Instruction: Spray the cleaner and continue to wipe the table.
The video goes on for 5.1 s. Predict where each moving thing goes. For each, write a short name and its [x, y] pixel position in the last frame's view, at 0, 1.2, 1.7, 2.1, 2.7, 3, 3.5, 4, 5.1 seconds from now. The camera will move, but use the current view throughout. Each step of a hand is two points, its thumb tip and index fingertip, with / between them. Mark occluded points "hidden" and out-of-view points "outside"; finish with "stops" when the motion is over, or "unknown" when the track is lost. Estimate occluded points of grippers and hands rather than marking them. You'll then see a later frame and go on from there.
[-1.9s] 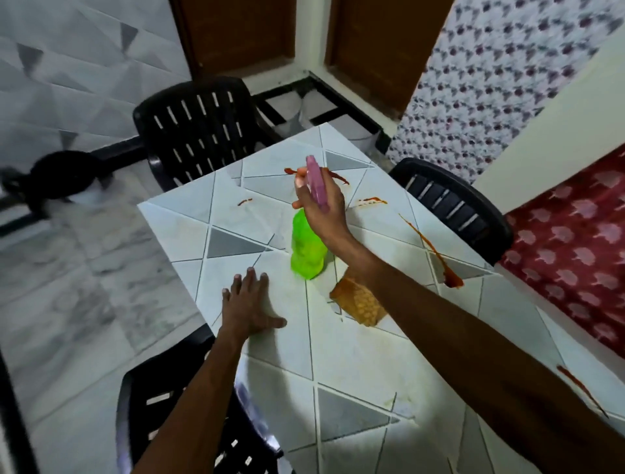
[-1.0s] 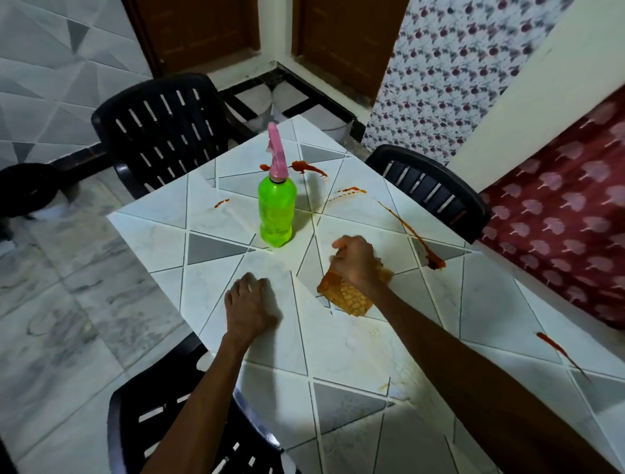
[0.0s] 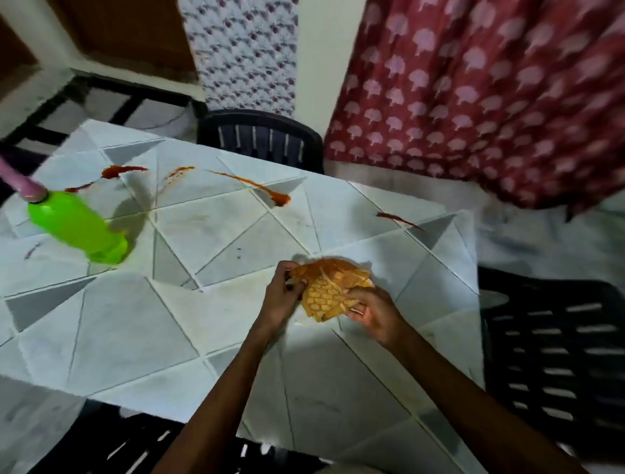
orange patterned cloth: [330, 287] [413, 346] [426, 332] [434, 315] [441, 315] [435, 322] [433, 315] [447, 313] [489, 277]
left hand: [302, 282]/[301, 273] [403, 364]/[390, 338] [417, 307]/[405, 292] [412, 280]/[411, 281] [437, 245]/[431, 253] [416, 271]/[396, 271] [409, 305]/[409, 282] [425, 297]/[422, 292] [430, 268]/[415, 252]
right hand: [345, 296]/[344, 287] [420, 340]/[420, 339] [437, 290]/[425, 294] [459, 279]/[434, 289] [467, 325]/[435, 302] [442, 308]/[434, 302] [444, 314]/[449, 302] [453, 321]/[475, 317] [500, 268]/[491, 259]

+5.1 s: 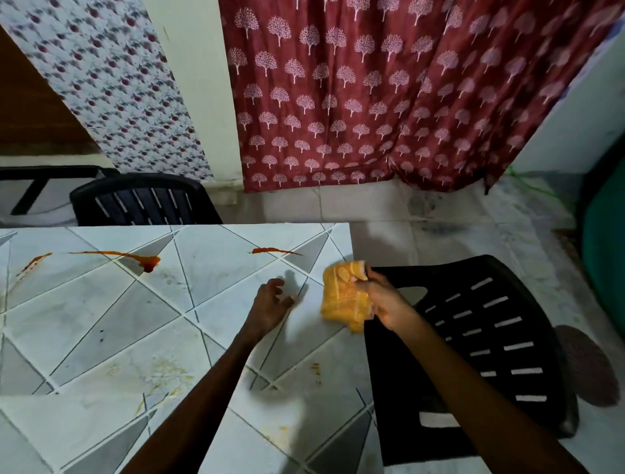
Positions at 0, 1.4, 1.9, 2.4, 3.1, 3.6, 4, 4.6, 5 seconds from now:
orange patterned cloth: [347, 294] [339, 266] [330, 284] [308, 276] [308, 287] [298, 240] [308, 278] [298, 301] [263, 244]
left hand: [295, 299]/[283, 284] [268, 284]/[252, 262] [268, 283]/[253, 263] [266, 283]/[253, 262] [264, 284]/[252, 263] [263, 285]/[250, 263] [260, 284]/[251, 263] [225, 276]/[217, 259] [218, 280]/[214, 261]
right hand: [351, 284]/[345, 275] [326, 265]/[332, 243] [312, 290]/[311, 264] [291, 279]/[292, 253] [289, 289]/[293, 262] [279, 240]/[288, 222] [290, 277]/[296, 251] [282, 306]/[283, 278] [244, 244]/[251, 224]

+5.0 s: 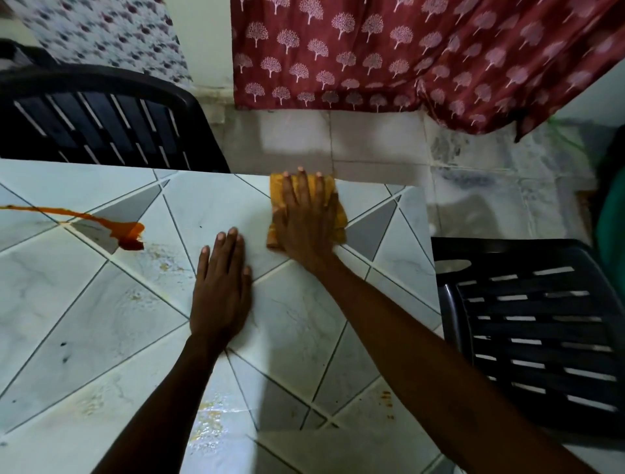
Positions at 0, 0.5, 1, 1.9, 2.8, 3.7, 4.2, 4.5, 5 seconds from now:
orange patterned cloth: [307, 212] [350, 219] [359, 272] [302, 219] [252, 279] [259, 249] [199, 283] [155, 197] [181, 227]
left hand: [245, 268]/[237, 237] [246, 268]/[239, 237] [244, 268]/[237, 238] [159, 301]/[152, 276] [171, 299]/[134, 274] [141, 323]/[110, 289] [88, 331]/[60, 295] [89, 332]/[58, 294] [96, 335]/[60, 296]
right hand: [279, 211]/[288, 179] [327, 211]/[343, 185] [336, 272]/[338, 236] [274, 213]/[292, 186] [226, 291]/[222, 252] [235, 255]/[234, 220] [185, 301]/[161, 269] [115, 201]/[129, 163] [145, 234]/[144, 195]

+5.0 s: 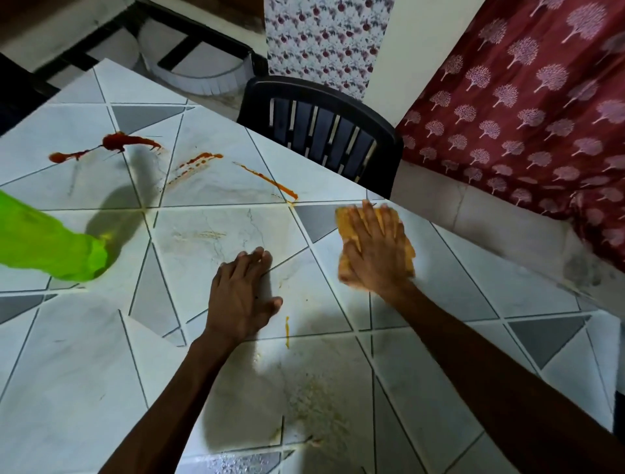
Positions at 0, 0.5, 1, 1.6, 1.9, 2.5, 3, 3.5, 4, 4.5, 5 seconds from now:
orange patterned cloth: [374, 246] [415, 301] [401, 349] [343, 339] [323, 226] [304, 265] [346, 285] [440, 348] [432, 388] [414, 427] [377, 410]
left hand: [279, 302]/[266, 257] [279, 303]/[266, 258] [279, 304]/[269, 259] [238, 318]/[223, 270] [229, 328]/[218, 274] [231, 332]/[220, 277] [232, 335]/[221, 277] [312, 339]/[306, 297] [348, 368]/[357, 311] [317, 339]/[319, 294] [332, 329]/[328, 298]
right hand: [347, 239]/[355, 208] [394, 299]/[389, 263] [384, 354]/[372, 314] [324, 353]/[310, 313] [299, 218]/[312, 191] [276, 267]/[283, 231] [319, 282]/[325, 247] [414, 336]/[422, 301] [405, 372]/[420, 334] [386, 426]/[385, 380] [350, 417]/[353, 366]

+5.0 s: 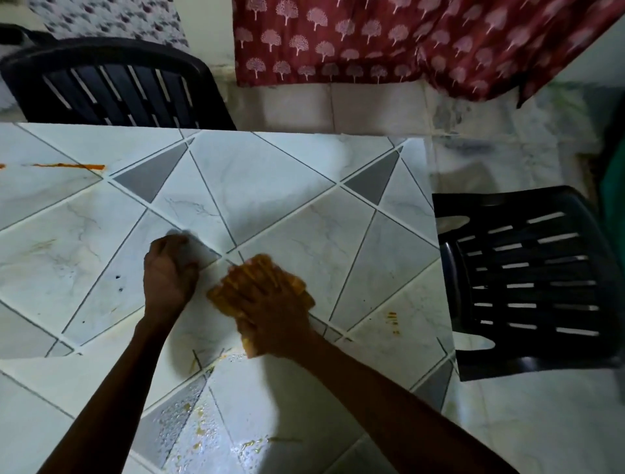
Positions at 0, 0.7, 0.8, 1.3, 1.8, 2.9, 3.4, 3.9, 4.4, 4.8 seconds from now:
orange patterned cloth: [260, 301] [428, 275] [419, 221] [440, 349] [417, 243] [426, 358] [375, 401] [430, 367] [432, 298] [447, 407]
left hand: [194, 264]/[186, 242] [366, 274]/[351, 230] [364, 273]/[350, 229] [359, 274]/[352, 229] [356, 274]/[351, 229] [295, 323]/[287, 291] [277, 322]/[282, 290] [362, 348]/[349, 295] [362, 354]/[349, 292] [362, 356]/[350, 295]
right hand: [241, 318]/[222, 282] [408, 264]/[419, 235] [403, 213]/[415, 187] [420, 345]/[418, 312] [395, 241]/[407, 208] [401, 354]/[407, 316] [355, 412]/[340, 375] [405, 357]/[422, 322] [420, 293]/[431, 265] [424, 404]/[431, 365]

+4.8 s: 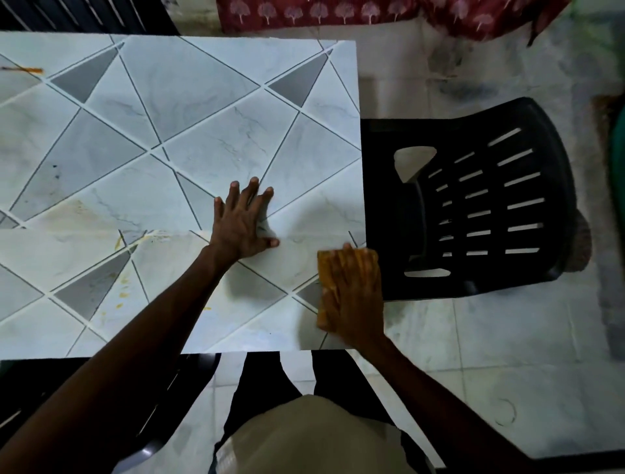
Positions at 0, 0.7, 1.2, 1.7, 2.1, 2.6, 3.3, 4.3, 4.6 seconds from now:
orange patterned cloth: [349, 289] [234, 270] [202, 188] [203, 150] [179, 229] [89, 220] [95, 233] [197, 259] [113, 221]
left hand: [277, 247]/[267, 189] [179, 242]/[168, 209] [121, 230]/[106, 208] [85, 218]/[83, 202] [46, 232]/[33, 216] outside/[9, 226] outside [59, 248]/[54, 236] [46, 243]/[46, 229]
right hand: [329, 287]/[336, 252] [214, 281]/[205, 245] [176, 192]/[179, 155] [183, 155]/[187, 122] [172, 245]/[143, 224] [77, 241]/[49, 213] [95, 251]/[54, 233] [178, 266]/[172, 235] [92, 238]/[78, 205]

